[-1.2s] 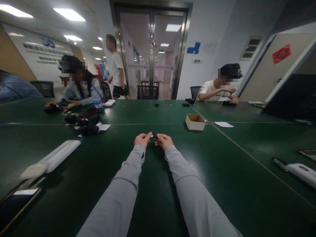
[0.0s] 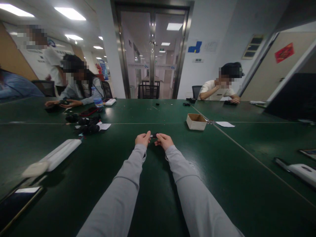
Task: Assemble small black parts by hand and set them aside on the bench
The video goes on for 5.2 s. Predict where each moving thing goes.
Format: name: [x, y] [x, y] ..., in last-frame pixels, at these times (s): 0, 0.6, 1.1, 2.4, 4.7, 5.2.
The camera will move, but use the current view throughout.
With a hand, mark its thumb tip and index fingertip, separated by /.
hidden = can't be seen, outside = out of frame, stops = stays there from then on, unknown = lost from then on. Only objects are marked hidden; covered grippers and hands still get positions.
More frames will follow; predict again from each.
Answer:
left hand: [150, 130]/[150, 139] [155, 134]/[153, 132] [154, 132]/[152, 137] [155, 137]/[153, 133] unknown

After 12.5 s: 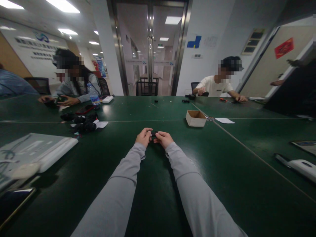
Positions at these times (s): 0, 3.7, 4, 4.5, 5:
right hand: [153, 133]/[154, 134] [147, 141]/[148, 137] [150, 141]/[151, 136] [152, 132]/[157, 131] [155, 129]/[157, 132]

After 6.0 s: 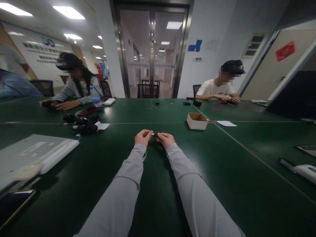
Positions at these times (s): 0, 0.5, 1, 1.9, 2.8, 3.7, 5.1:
left hand: [153, 131]/[152, 132] [152, 131]/[151, 133] [151, 131]/[150, 135] [150, 131]/[150, 139] [154, 132]/[152, 132] stops

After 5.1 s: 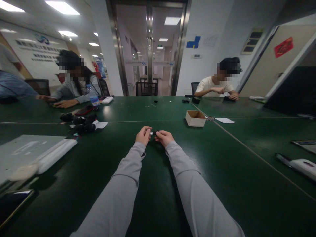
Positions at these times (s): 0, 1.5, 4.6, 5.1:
small black part with metal tip: [154, 133] [155, 131] [146, 138] [145, 138]
left hand: [150, 129]/[152, 129] [156, 133]/[154, 129] [150, 139]/[150, 137] [149, 139]/[149, 136]

